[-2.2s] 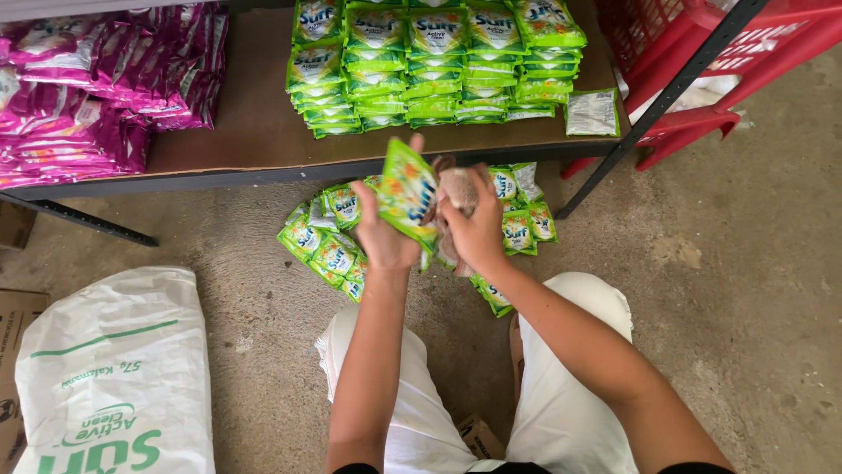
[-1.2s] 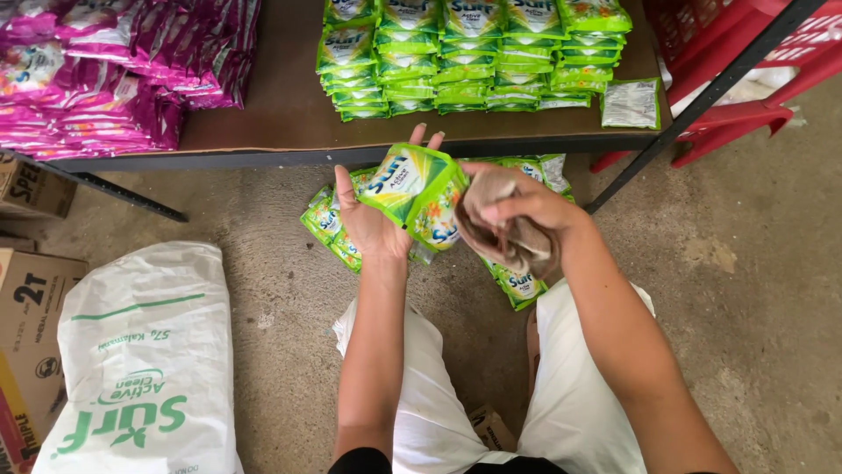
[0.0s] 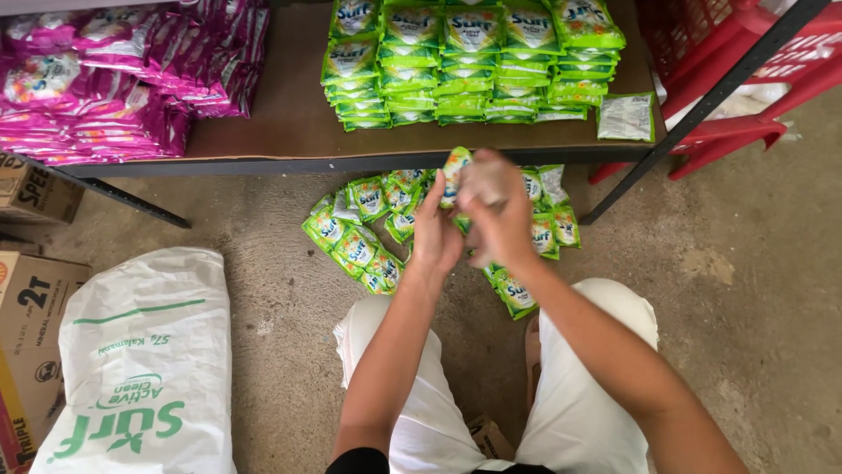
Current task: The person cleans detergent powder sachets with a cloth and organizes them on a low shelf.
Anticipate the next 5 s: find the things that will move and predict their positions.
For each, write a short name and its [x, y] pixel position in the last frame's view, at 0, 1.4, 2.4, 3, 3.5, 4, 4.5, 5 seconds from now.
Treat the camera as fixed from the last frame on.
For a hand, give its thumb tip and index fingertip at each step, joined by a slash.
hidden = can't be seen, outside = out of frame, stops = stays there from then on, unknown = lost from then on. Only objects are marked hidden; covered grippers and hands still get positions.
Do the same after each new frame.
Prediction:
strip of green Surf detergent sachets: [454, 178] hidden [478, 214] [462, 209] [451, 201] [454, 181] [456, 164] [493, 207]
beige-brown cleaning cloth: [484, 187] [510, 184] [502, 182] [534, 141] [545, 154] [449, 210] [409, 212] [511, 125]
left hand: [437, 173]/[467, 165] [461, 187]/[490, 197] [469, 226]/[469, 193] [456, 180]/[455, 184] [426, 169]/[462, 146] [418, 187]/[463, 171] [445, 182]/[454, 154] [459, 185]/[502, 177]
right hand: [462, 195]/[482, 158] [480, 191]/[479, 182] [481, 195]/[476, 179] [544, 156]/[536, 127] [557, 131]/[575, 137] [469, 185]/[454, 140] [429, 238]/[464, 184] [548, 120]/[520, 122]

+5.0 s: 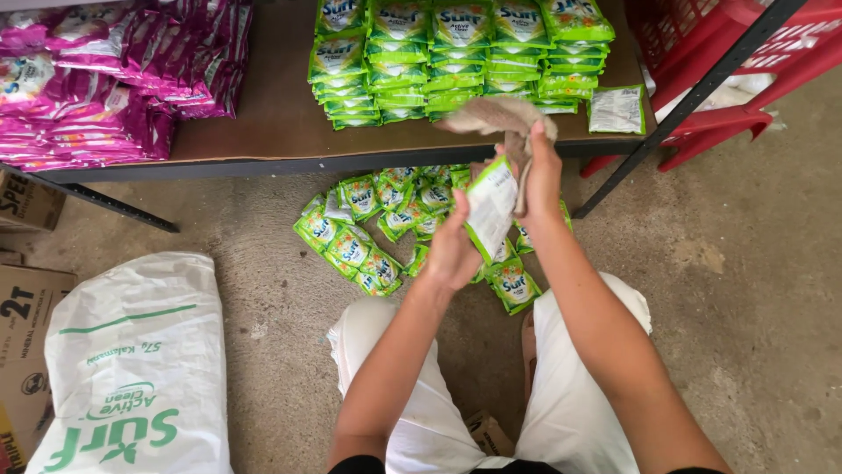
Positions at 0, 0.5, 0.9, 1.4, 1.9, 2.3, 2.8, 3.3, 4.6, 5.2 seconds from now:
strip of green Surf detergent sachets: [489, 211] [453, 217] [453, 217] [482, 188] [484, 186] [480, 240] [458, 179] [484, 222] [438, 189] [413, 190]
beige-brown cleaning cloth: [507, 128] [505, 236] [509, 220] [526, 184] [536, 164] [548, 146] [421, 207] [505, 140] [469, 188] [453, 174]
left hand: [455, 189]/[498, 180] [376, 172]/[449, 142] [373, 174]/[424, 163] [483, 226]/[475, 200] [495, 235]/[496, 209] [470, 206]/[495, 204] [380, 181]/[431, 163] [392, 189]/[484, 182] [416, 185]/[461, 174] [376, 189]/[432, 161]
right hand: [543, 122]/[515, 124] [493, 242]/[467, 209] [479, 233]/[466, 194] [502, 171]/[499, 151] [504, 165]/[515, 137] [546, 138]/[552, 120] [409, 271]/[413, 212] [519, 131]/[517, 131] [461, 210]/[479, 180] [465, 196]/[462, 179]

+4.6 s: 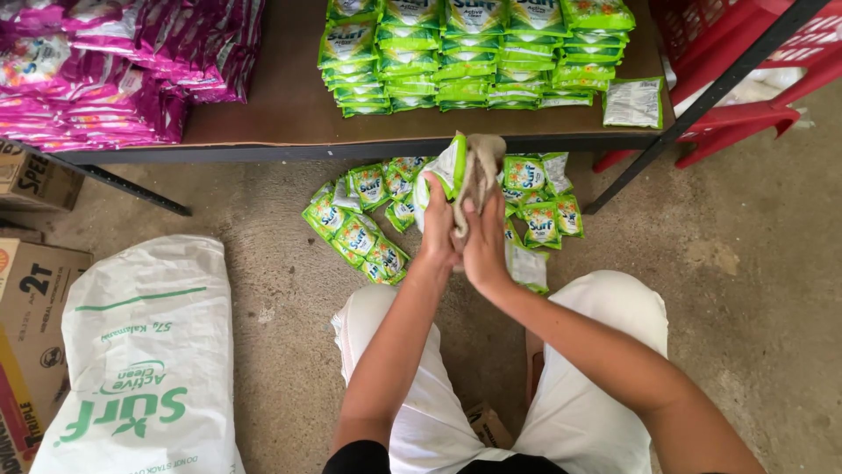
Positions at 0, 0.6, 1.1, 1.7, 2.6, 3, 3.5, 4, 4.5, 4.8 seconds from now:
strip of green Surf detergent sachets: [447, 178] [423, 179] [438, 181] [443, 196] [388, 191] [434, 206] [427, 162] [439, 178] [453, 196] [418, 174]
beige-brown cleaning cloth: [480, 178] [467, 162] [468, 147] [468, 144] [443, 182] [488, 173] [472, 186] [457, 188] [570, 160] [469, 206]
left hand: [426, 174]/[472, 163] [385, 177]/[443, 149] [404, 169]/[450, 147] [404, 168]/[458, 150] [305, 169]/[379, 134] [406, 166]/[441, 160] [395, 158]/[456, 141] [415, 178]/[443, 156] [353, 186]/[426, 129] [412, 172]/[439, 145]
right hand: [471, 200]/[490, 170] [476, 185]/[472, 169] [475, 169]/[485, 135] [472, 162]/[480, 131] [432, 216]/[432, 191] [474, 168]/[467, 157] [440, 240]/[450, 188] [434, 190]/[462, 149] [537, 143]/[551, 125] [465, 208]/[468, 172]

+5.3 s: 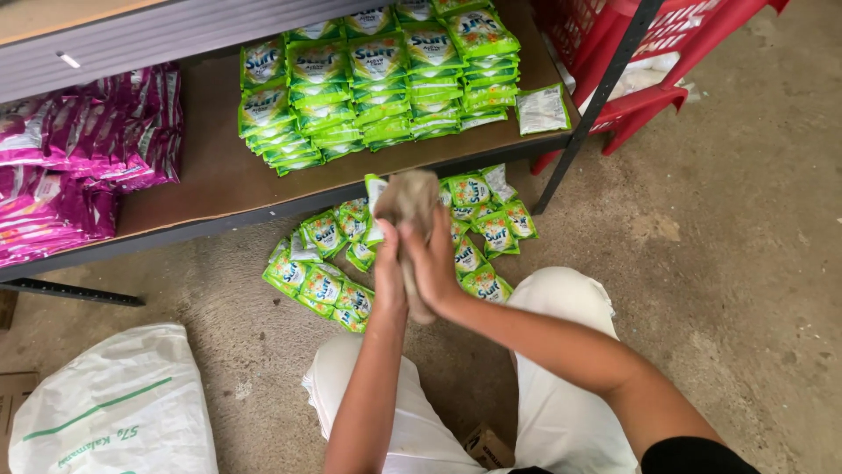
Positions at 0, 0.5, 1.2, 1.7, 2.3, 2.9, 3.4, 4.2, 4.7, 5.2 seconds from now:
strip of green Surf detergent sachets: [376, 204] [400, 249] [389, 246] [385, 252] [350, 253] [386, 257] [394, 275] [473, 211] [450, 238] [459, 210]
beige-brown cleaning cloth: [412, 221] [449, 199] [435, 277] [424, 208] [492, 230] [450, 255] stops
left hand: [380, 222]/[405, 199] [301, 245]/[379, 179] [330, 229]/[379, 183] [309, 226]/[363, 178] [281, 233]/[336, 181] [326, 220]/[388, 182] [328, 214]/[393, 186] [405, 244]/[431, 240] [387, 222]/[383, 210] [410, 225]/[438, 232]
right hand: [407, 223]/[420, 193] [464, 173]/[453, 158] [413, 221]/[383, 217] [428, 185]/[423, 196] [472, 209]/[502, 197] [420, 245]/[404, 180] [404, 273]/[392, 267] [471, 209]/[475, 198] [491, 238]/[483, 202] [460, 185]/[463, 178]

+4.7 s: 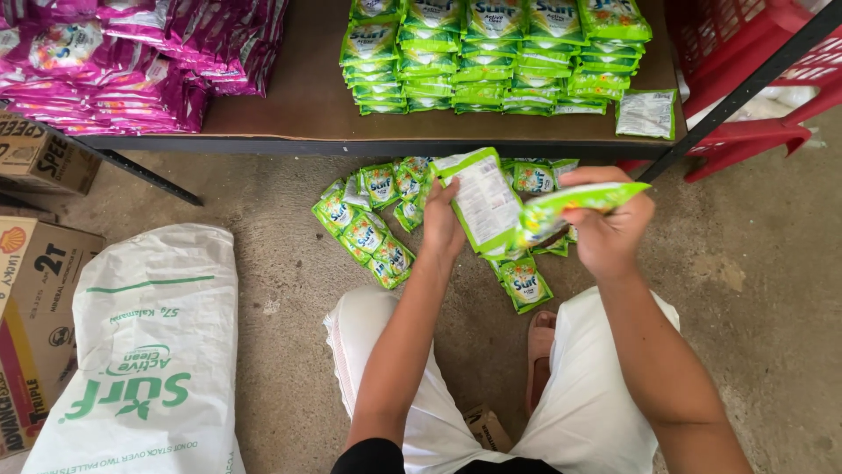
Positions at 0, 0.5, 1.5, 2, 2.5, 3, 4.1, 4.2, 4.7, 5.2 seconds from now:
strip of green Surf detergent sachets: [520, 211] [539, 184] [508, 187] [492, 203] [489, 202] [487, 205] [491, 201] [492, 201] [502, 209] [523, 217]
left hand: [454, 180]/[451, 168] [480, 188]/[505, 203] [489, 201]/[498, 197] [478, 182]/[472, 169] [481, 186]/[469, 172] [492, 191]/[472, 181] [484, 192]/[465, 184] [485, 189]/[465, 181] [493, 189]/[467, 183] [527, 245]/[515, 203]
right hand: [579, 218]/[577, 179] [555, 156]/[557, 149] [541, 135]/[512, 142] [511, 188]/[509, 155] [502, 179]/[514, 163] [500, 182]/[506, 177] [501, 183]/[498, 169] [500, 186]/[498, 170] [506, 181]/[510, 171] [537, 178]/[540, 168]

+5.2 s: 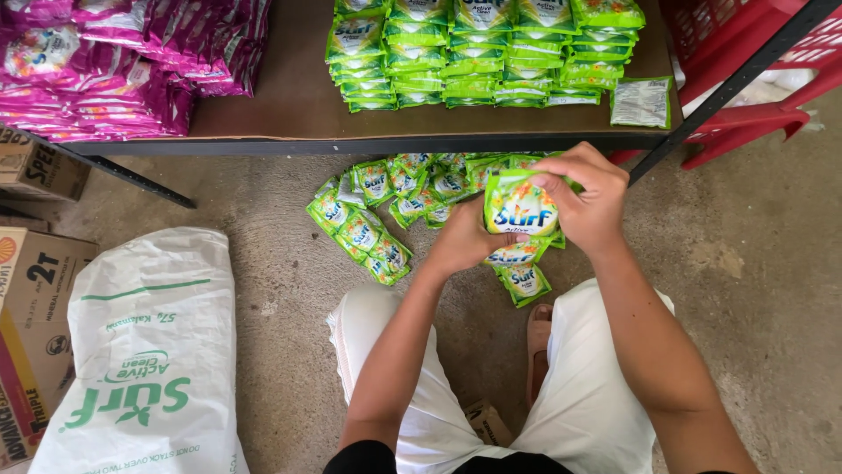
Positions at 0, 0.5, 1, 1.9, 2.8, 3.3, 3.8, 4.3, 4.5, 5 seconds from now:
strip of green Surf detergent sachets: [521, 215] [419, 153] [412, 167] [487, 179] [487, 188] [530, 244] [527, 207] [487, 188] [466, 195] [441, 186]
left hand: [526, 242]/[513, 200] [455, 162]/[436, 153] [419, 161]/[406, 154] [432, 165]/[448, 155] [451, 189]/[466, 179] [499, 268]/[505, 209] [486, 223]/[484, 230] [436, 199]/[464, 193] [425, 194]/[442, 178] [398, 183]/[407, 165]
right hand: [534, 175]/[537, 165] [531, 167]/[514, 162] [488, 178]/[466, 173] [502, 172]/[509, 157] [505, 183]/[527, 167] [533, 237]/[531, 213] [541, 192]/[558, 181] [507, 178]/[525, 172] [484, 194]/[489, 177] [474, 196]/[476, 175]

